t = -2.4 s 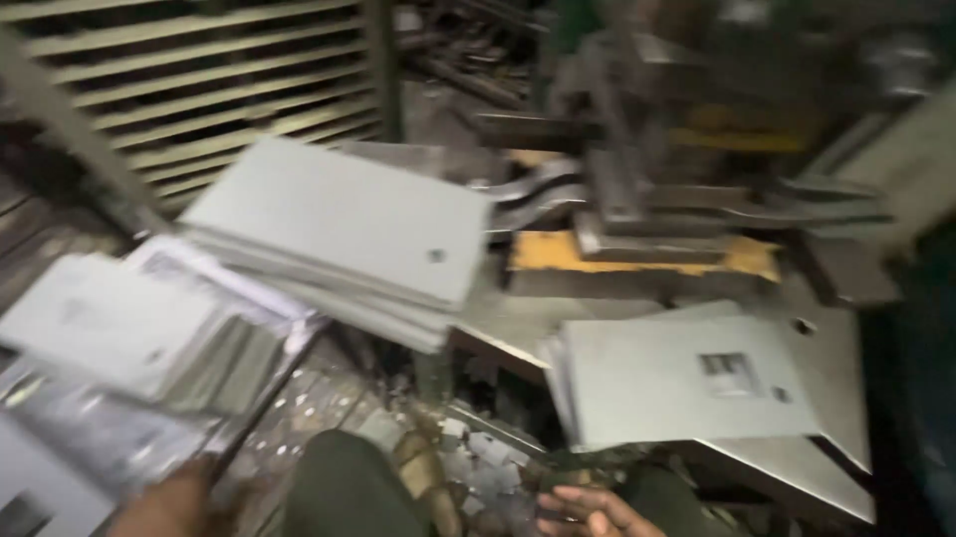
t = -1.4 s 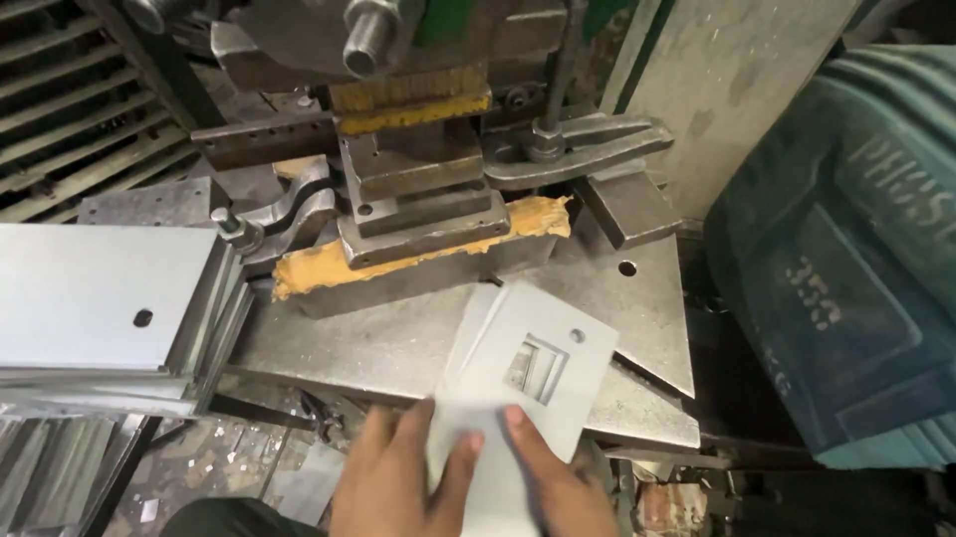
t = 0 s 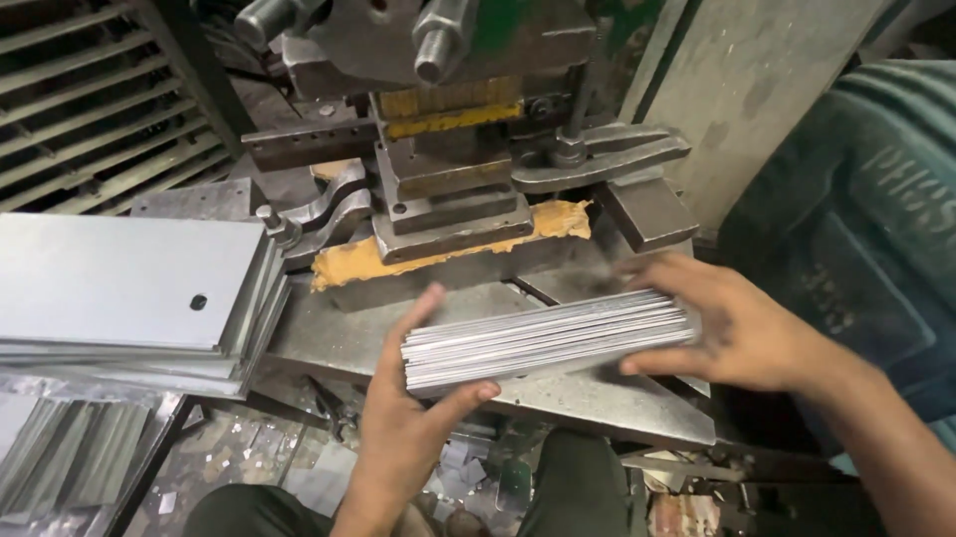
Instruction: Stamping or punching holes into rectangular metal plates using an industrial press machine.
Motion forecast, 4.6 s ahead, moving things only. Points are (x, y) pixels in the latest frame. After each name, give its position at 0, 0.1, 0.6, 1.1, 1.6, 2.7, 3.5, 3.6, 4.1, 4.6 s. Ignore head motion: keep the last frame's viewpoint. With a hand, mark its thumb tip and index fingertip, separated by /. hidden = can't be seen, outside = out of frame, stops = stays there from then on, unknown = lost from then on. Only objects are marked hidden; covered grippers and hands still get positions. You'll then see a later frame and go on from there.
stack of punched metal plates: (547, 343) (550, 338) (554, 333) (565, 332) (561, 338) (533, 388) (470, 461) (466, 463) outside (292, 444)
left hand: (498, 387)/(435, 297) (496, 386)/(404, 287) (491, 378)/(450, 320) (589, 407)/(541, 294) (546, 395)/(512, 340) (563, 428)/(547, 421) (448, 453)/(463, 466) (435, 451)/(443, 462) (332, 476)/(369, 477) (212, 446)/(288, 438)
right hand: (632, 375)/(619, 297) (633, 374)/(634, 272) (608, 361)/(622, 298) (607, 364)/(617, 330) (615, 356)/(624, 317) (562, 304)/(568, 274) (515, 419)/(519, 446) (488, 431)/(522, 448) (473, 501)/(489, 479) (277, 415)/(310, 421)

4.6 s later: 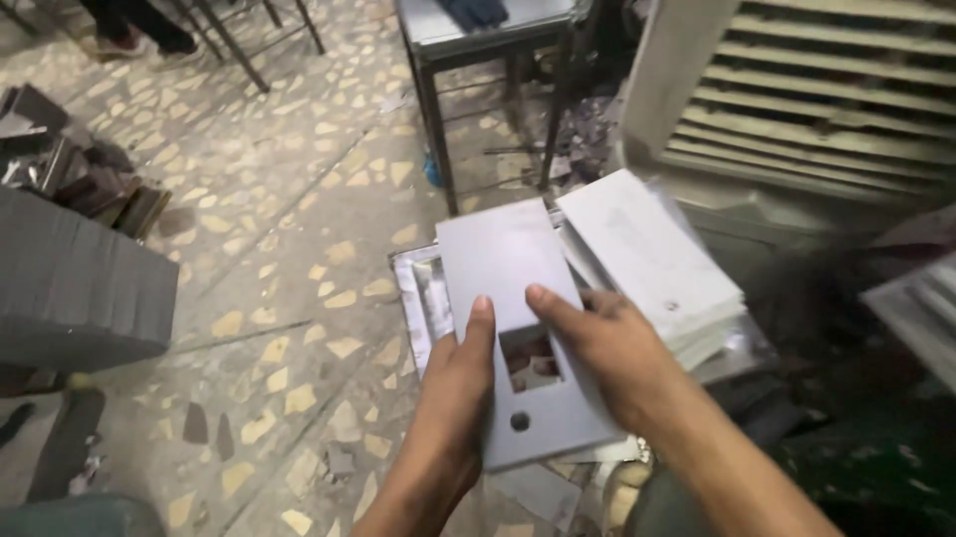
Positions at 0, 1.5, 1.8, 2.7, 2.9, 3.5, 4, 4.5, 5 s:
stack of punched metal plates: (523, 328) (372, 345) (344, 360) (286, 415) (285, 400) (231, 477) hidden hidden hidden
grey rectangular metal plate: hidden hidden hidden hidden hidden (524, 128) (439, 87) (944, 112) (913, 62)
left hand: (481, 302)/(520, 322) (249, 271)/(338, 252) (231, 288)/(246, 278) (247, 292)/(229, 328) (250, 288)/(233, 318) (456, 100)/(412, 123) (362, 76)/(385, 100) outside/(934, 122) outside
right hand: (537, 294)/(531, 314) (388, 228)/(365, 260) (339, 280)/(362, 282) (368, 421)/(282, 416) (398, 477)/(318, 427) unknown

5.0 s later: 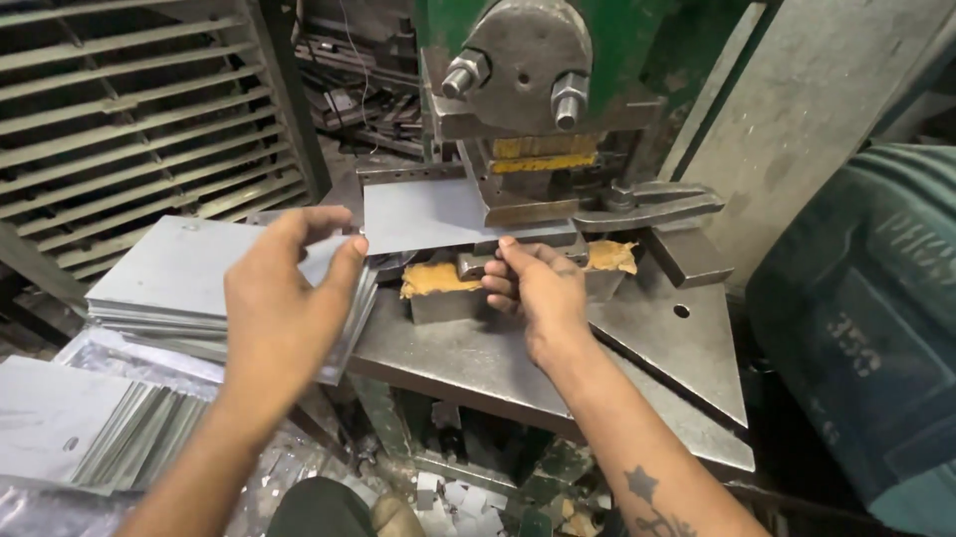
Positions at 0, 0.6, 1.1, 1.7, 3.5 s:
grey rectangular metal plate: (466, 213) (487, 210) (487, 208) (482, 206) (530, 345)
left hand: (354, 241)/(340, 221) (420, 259)/(368, 201) (424, 249)/(360, 193) (423, 246)/(374, 197) unknown
right hand: (510, 241)/(507, 254) (535, 235)/(529, 248) (530, 237)/(526, 251) (529, 236)/(526, 251) (576, 378)/(562, 404)

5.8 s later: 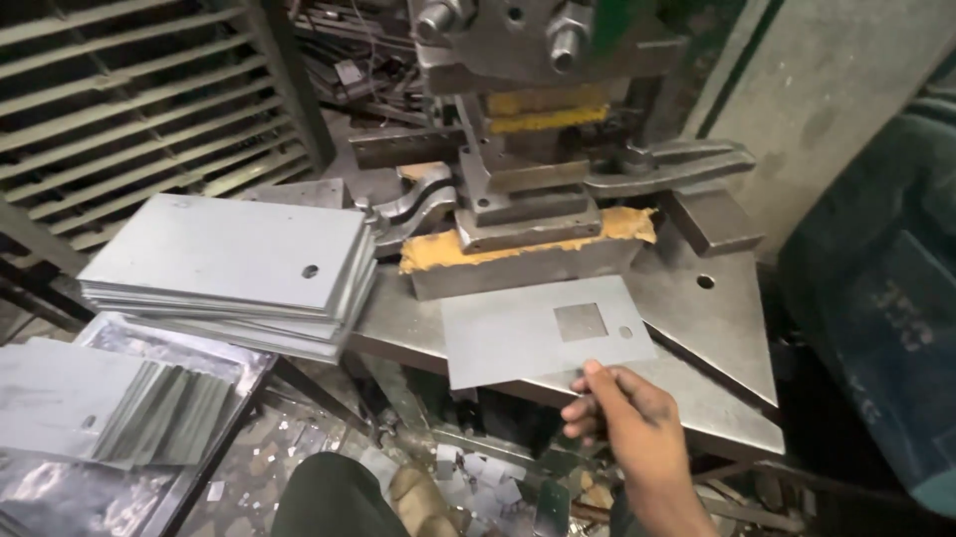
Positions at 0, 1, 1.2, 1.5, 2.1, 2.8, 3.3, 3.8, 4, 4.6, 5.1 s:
grey rectangular metal plate: (227, 251) (440, 279) (477, 232) (474, 183) (471, 188) (483, 187) (485, 182) (487, 183) (487, 182) (484, 168) (556, 315)
left hand: outside (443, 240)/(373, 204) (457, 295)/(363, 195) (440, 269)/(360, 176) (426, 234)/(351, 168) (430, 231)/(362, 166) (433, 230)/(361, 165) (432, 231)/(363, 168) (433, 230)/(360, 165) (427, 210)/(341, 140) (332, 150)/(333, 158)
right hand: (594, 367)/(578, 393) (517, 309)/(498, 312) (558, 245)/(547, 252) (552, 216)/(544, 221) (547, 216)/(545, 224) (556, 214)/(551, 223) (556, 212)/(557, 224) (556, 214)/(556, 227) (558, 212)/(559, 226) (556, 208)/(556, 220) (589, 336)/(571, 344)

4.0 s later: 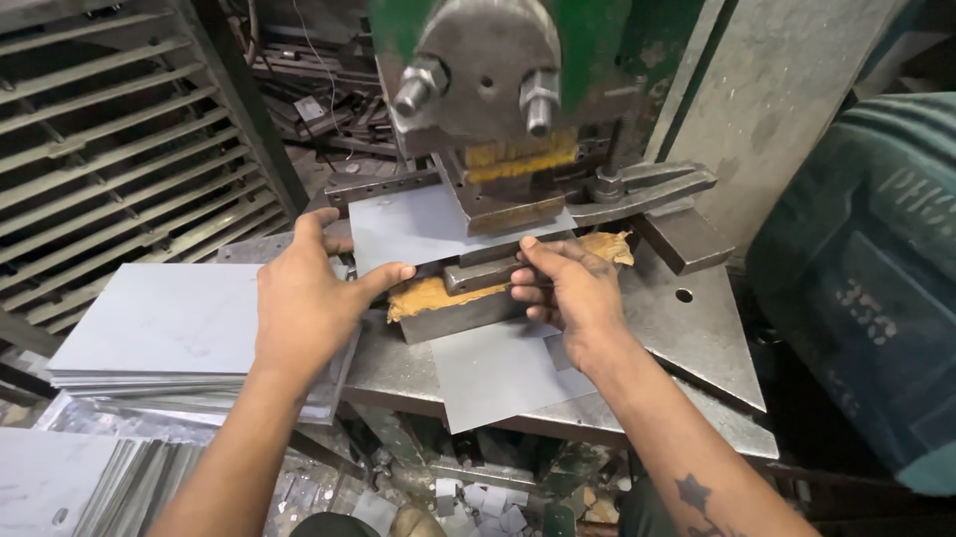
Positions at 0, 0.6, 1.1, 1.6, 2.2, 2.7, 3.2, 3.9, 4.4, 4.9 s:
grey rectangular metal plate: (456, 224) (450, 212) (535, 347) (538, 365) (509, 378) stops
grey rectangular metal plate: (179, 319) (179, 319) (179, 319) (179, 319) (451, 300) (450, 227) (443, 224) (449, 223) stops
left hand: (407, 272)/(328, 215) (399, 255)/(307, 193) (300, 207)/(301, 212) (196, 202)/(170, 199) (422, 252)/(341, 206) (410, 306)/(330, 231) (397, 274)/(317, 203) (402, 269)/(314, 206) (403, 267)/(316, 206) (362, 224)/(302, 193)
right hand: (528, 242)/(530, 255) (525, 239)/(526, 250) (569, 361)/(554, 370) (563, 384)/(554, 429) (552, 299)/(536, 303) (535, 254)/(532, 260) (519, 239)/(522, 257) (523, 239)/(526, 258) (526, 238)/(529, 256) (524, 227)/(518, 234)

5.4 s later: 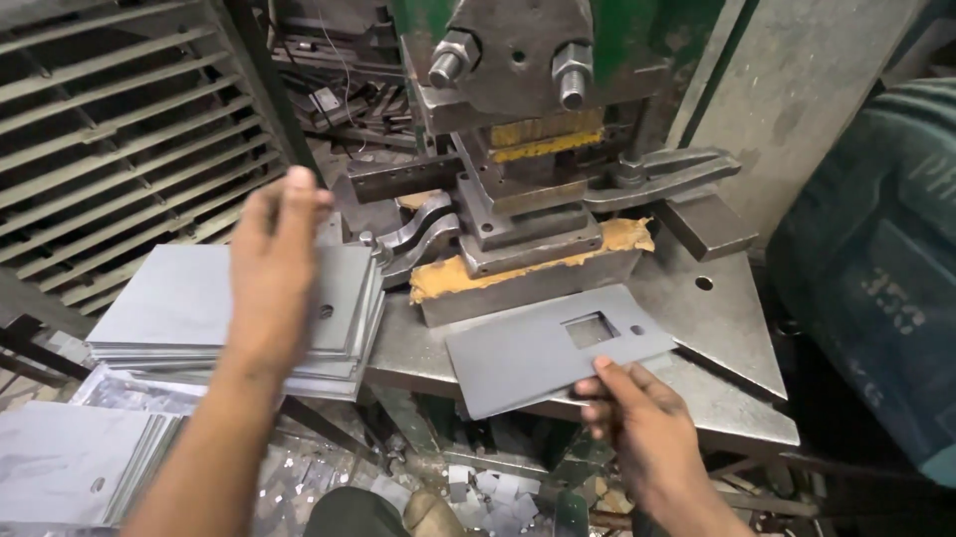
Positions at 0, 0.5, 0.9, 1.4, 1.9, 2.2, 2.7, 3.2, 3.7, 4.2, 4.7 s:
grey rectangular metal plate: (556, 346) (539, 358) (539, 358) (539, 358) (539, 358) (539, 358) (539, 358) (539, 358) (539, 358) hidden hidden
grey rectangular metal plate: (209, 297) (317, 293) (381, 305) (467, 213) (467, 208) (480, 210) (486, 210) (485, 210) (487, 211) (569, 348) (562, 346)
grey rectangular metal plate: hidden hidden (257, 303) (257, 303) (257, 303) (257, 303) (257, 303) (257, 303) (257, 303) (257, 303) (313, 304)
left hand: (307, 180)/(313, 181) (348, 207)/(295, 190) (323, 192)/(338, 197) (412, 277)/(355, 226) (414, 260)/(348, 214) (434, 255)/(358, 199) (435, 256)/(358, 201) (435, 253)/(355, 199) (380, 196)/(341, 191) (331, 184)/(334, 203) (364, 204)/(328, 197)
right hand: (606, 364)/(598, 373) (471, 361)/(459, 351) (496, 312)/(493, 328) (566, 222)/(563, 226) (554, 228)/(554, 238) (568, 226)/(569, 240) (569, 227)/(570, 241) (568, 227)/(569, 240) (541, 213)/(536, 230) (610, 362)/(604, 377) (509, 360)/(494, 373)

